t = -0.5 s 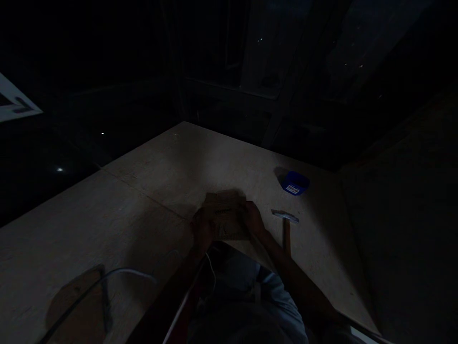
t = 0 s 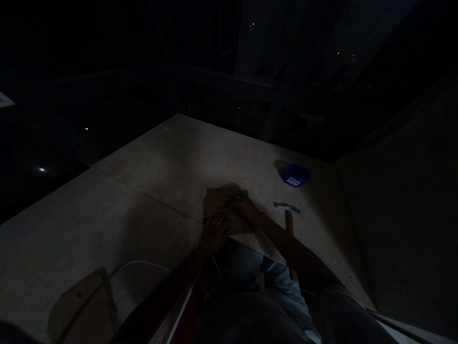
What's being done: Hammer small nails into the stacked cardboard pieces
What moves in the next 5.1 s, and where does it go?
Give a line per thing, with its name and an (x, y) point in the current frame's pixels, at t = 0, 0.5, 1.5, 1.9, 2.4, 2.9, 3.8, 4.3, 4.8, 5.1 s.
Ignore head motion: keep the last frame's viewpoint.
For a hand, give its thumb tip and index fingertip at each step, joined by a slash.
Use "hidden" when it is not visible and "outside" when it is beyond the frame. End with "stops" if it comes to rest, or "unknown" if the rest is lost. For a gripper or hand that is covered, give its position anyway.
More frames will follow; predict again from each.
small dark nail: hidden hidden hidden hidden (202, 188) (185, 193) stops
small dark nail: hidden hidden hidden hidden hidden (176, 195) (164, 194) stops
right hand: (230, 206)/(226, 206) (230, 208)/(225, 205) (231, 206)/(227, 205) (231, 205)/(227, 206) (205, 190)/(204, 193) (188, 193)/(190, 195) (232, 204)/(224, 203) (231, 204)/(224, 201) (231, 200)/(228, 199) (226, 189)/(224, 185)

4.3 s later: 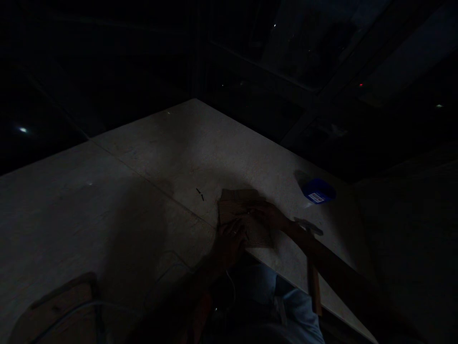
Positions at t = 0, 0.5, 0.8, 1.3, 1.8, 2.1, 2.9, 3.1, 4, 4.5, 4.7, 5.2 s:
small dark nail: hidden hidden (249, 191) (207, 196) (197, 205) stops
small dark nail: hidden hidden hidden hidden hidden hidden (230, 195) (212, 195) (201, 192) stops
small dark nail: hidden hidden hidden hidden hidden hidden hidden hidden hidden hidden (234, 211) (217, 198)
right hand: (252, 213)/(244, 208) (253, 209)/(248, 206) (250, 195)/(246, 190) (212, 198)/(205, 196) (233, 213)/(230, 206) (239, 216)/(232, 216) (233, 195)/(227, 195) (212, 199)/(209, 201) (242, 216)/(238, 217) (246, 214)/(241, 214) (245, 211)/(241, 212) (230, 198)/(225, 197)

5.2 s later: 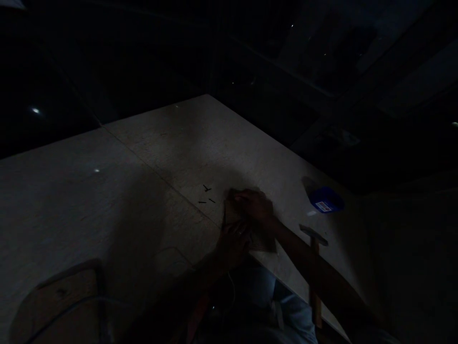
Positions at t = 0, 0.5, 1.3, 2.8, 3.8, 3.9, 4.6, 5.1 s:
small dark nail: (234, 198) (204, 205) stops
small dark nail: hidden hidden (253, 209) (214, 199) stops
small dark nail: hidden hidden hidden hidden (246, 205) (240, 204) (213, 204) (213, 204)
right hand: (238, 198)/(233, 197) (231, 191)/(225, 187) (255, 211)/(250, 211) (242, 215)/(236, 217) (247, 205)/(243, 204) (242, 204)/(238, 202) (238, 195)/(234, 195) (247, 213)/(244, 213)

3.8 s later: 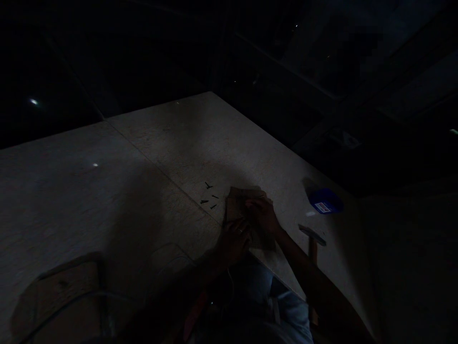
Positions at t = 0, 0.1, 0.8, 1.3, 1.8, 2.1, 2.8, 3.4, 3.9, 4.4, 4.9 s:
taped brown cardboard piece: hidden hidden hidden hidden hidden (250, 222) (252, 220) (277, 208) (267, 227) (259, 224) (260, 223)
small dark nail: (247, 204) (241, 202) (214, 202) stops
small dark nail: hidden hidden hidden (243, 213) (239, 202) (219, 195) (212, 194) stops
left hand: (251, 240)/(253, 229) (251, 240)/(253, 229) (251, 240)/(254, 228) (250, 241)/(253, 228) (251, 240)/(254, 228) (251, 240)/(253, 228) (248, 243)/(252, 238) (247, 240)/(252, 234) (245, 236)/(250, 228) (244, 233)/(248, 224) (243, 233)/(249, 222)
right hand: (248, 204)/(244, 203) (243, 202)/(239, 200) (239, 194)/(235, 194) (247, 212)/(244, 212) (243, 205)/(235, 203) (224, 195)/(218, 193) (251, 218)/(243, 201) (280, 202)/(278, 204) (272, 222)/(272, 216) (265, 216)/(268, 211) (253, 221)/(251, 213)

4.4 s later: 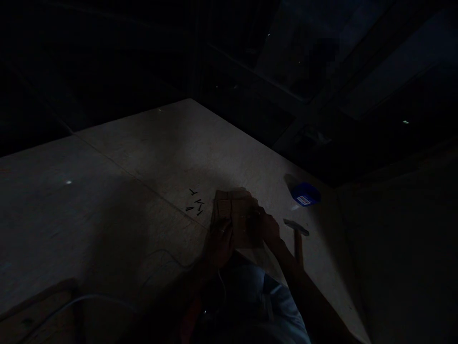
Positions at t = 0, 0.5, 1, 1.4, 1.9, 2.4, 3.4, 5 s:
wooden-handled hammer: (299, 258) (299, 258) (299, 258) (299, 258) (300, 256) (323, 262) (303, 250) (309, 255)
stack of brown cardboard pieces: (235, 217) (235, 218) (237, 219) (240, 218) (262, 226) (272, 230) (274, 233) (277, 234)
taped brown cardboard piece: (247, 224) (247, 223) (247, 225) (248, 222) (268, 231) (278, 236) (279, 238) (283, 239)
left hand: (232, 235)/(235, 226) (232, 235)/(236, 224) (235, 226)/(233, 213) (241, 219)/(236, 207) (263, 227)/(258, 215) (274, 232)/(271, 217) (265, 225)/(263, 212) (290, 250)/(290, 233)
right hand: (251, 216)/(254, 211) (240, 222)/(237, 214) (240, 220)/(237, 214) (270, 216)/(266, 207) (295, 248)/(293, 247) (313, 246)/(307, 245) (292, 237)/(292, 235) (299, 239)/(296, 240)

